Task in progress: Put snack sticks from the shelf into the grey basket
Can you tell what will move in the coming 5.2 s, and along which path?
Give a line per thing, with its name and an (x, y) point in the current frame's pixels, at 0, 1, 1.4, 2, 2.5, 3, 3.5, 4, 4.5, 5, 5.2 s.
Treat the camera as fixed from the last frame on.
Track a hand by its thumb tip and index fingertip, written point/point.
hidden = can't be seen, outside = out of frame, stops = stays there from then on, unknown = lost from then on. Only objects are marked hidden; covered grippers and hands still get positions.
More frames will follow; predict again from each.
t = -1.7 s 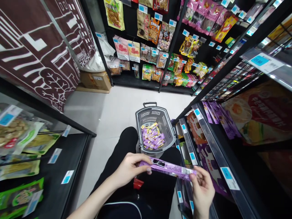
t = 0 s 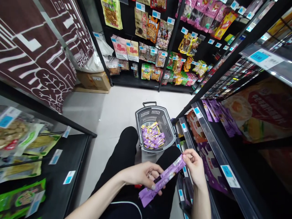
purple snack stick: (163, 179) (165, 159) (164, 158) hidden hidden hidden hidden hidden hidden hidden hidden
purple snack stick: hidden hidden hidden hidden hidden (196, 128) (173, 163) (167, 164) (166, 159) (168, 162) (173, 162)
left hand: (159, 193)/(168, 180) (150, 155)/(152, 155) (148, 151)/(143, 155) (138, 160)/(139, 154) (139, 165)/(143, 158) (152, 154)/(155, 142) (163, 160)/(164, 155) (159, 166)/(158, 165) (159, 154)/(155, 153) (158, 168)/(157, 156) (158, 171)/(161, 157)
right hand: (181, 156)/(182, 155) (183, 160)/(184, 167) (183, 160)/(188, 170) (182, 139)/(182, 142) (209, 116)/(212, 118) (212, 134)/(208, 140) (191, 168)/(187, 162) (186, 170)/(185, 172) (177, 163)/(186, 171) (184, 163)/(191, 170) (187, 163)/(195, 170)

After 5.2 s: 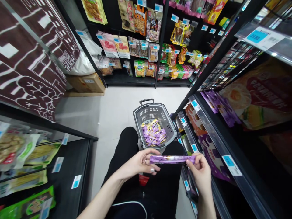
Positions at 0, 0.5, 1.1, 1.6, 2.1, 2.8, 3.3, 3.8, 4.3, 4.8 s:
purple snack stick: (172, 159) (164, 172) (160, 174) (165, 159) (164, 154) (163, 139) hidden hidden hidden hidden
purple snack stick: hidden hidden hidden hidden hidden hidden hidden (216, 117) (173, 157) (166, 156)
left hand: (157, 170)/(159, 156) (159, 185)/(159, 183) (159, 184)/(161, 182) (148, 167)/(154, 153) (147, 156)/(148, 149) (143, 144)/(143, 142) (142, 151)/(144, 152) unknown
right hand: (187, 159)/(195, 165) (183, 159)/(183, 156) (181, 158)/(182, 159) (186, 162)/(184, 152) (183, 160)/(182, 156) (170, 140)/(171, 144) (226, 118)/(228, 117) (224, 123)/(218, 123) (187, 157)/(182, 155) (186, 159)/(183, 157)

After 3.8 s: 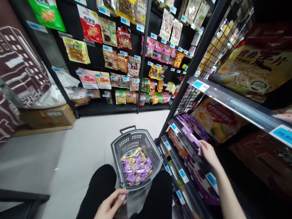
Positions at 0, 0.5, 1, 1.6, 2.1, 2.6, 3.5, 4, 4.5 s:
purple snack stick: (193, 139) (158, 192) (151, 194) (154, 193) (153, 187) (156, 190) (156, 205) (162, 209) (157, 198)
right hand: (199, 143)/(195, 143) (172, 188)/(167, 187) (172, 191)/(169, 189) (165, 189)/(168, 195) (171, 184)/(178, 185) (178, 179)/(182, 173) (173, 179)/(172, 176) (180, 185)/(179, 183) (175, 192)/(176, 193)

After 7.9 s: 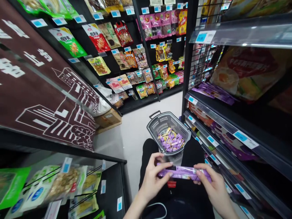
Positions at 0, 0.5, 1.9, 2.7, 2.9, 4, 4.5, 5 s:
purple snack stick: (183, 173) (178, 177) (182, 172) (178, 157) (174, 157) hidden hidden hidden
left hand: (170, 172)/(172, 165) (183, 176)/(183, 175) (166, 182)/(173, 167) (163, 153)/(163, 160) (157, 148)/(157, 157) unknown
right hand: (197, 171)/(193, 169) (188, 168)/(186, 167) (194, 159)/(193, 163) (194, 159)/(197, 168) (191, 162)/(193, 172) (205, 105)/(202, 108) (227, 100)/(227, 100) (236, 101)/(234, 111)

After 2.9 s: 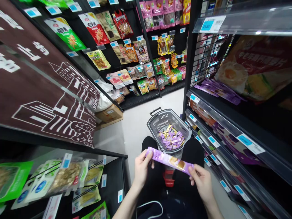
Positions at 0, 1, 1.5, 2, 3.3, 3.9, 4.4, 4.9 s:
purple snack stick: hidden hidden hidden (215, 115) (172, 151) (173, 156) (170, 167) (180, 161)
right hand: (188, 167)/(190, 178) (207, 105)/(204, 108) (233, 100)/(232, 100) (244, 105)/(241, 117) (180, 148)/(190, 153) (183, 152)/(186, 148) (180, 152)/(179, 146) (192, 148)/(196, 145)

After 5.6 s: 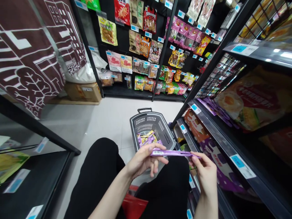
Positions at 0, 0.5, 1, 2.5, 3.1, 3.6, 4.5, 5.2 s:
purple snack stick: hidden hidden hidden (198, 112) (172, 156) (174, 160) (165, 175) (166, 180)
left hand: (153, 147)/(164, 150) (161, 149)/(162, 158) (159, 145)/(160, 148) (155, 143)/(157, 134) (159, 157)/(161, 149) (164, 160)/(167, 154) (174, 165)/(171, 168) (175, 165)/(176, 160)

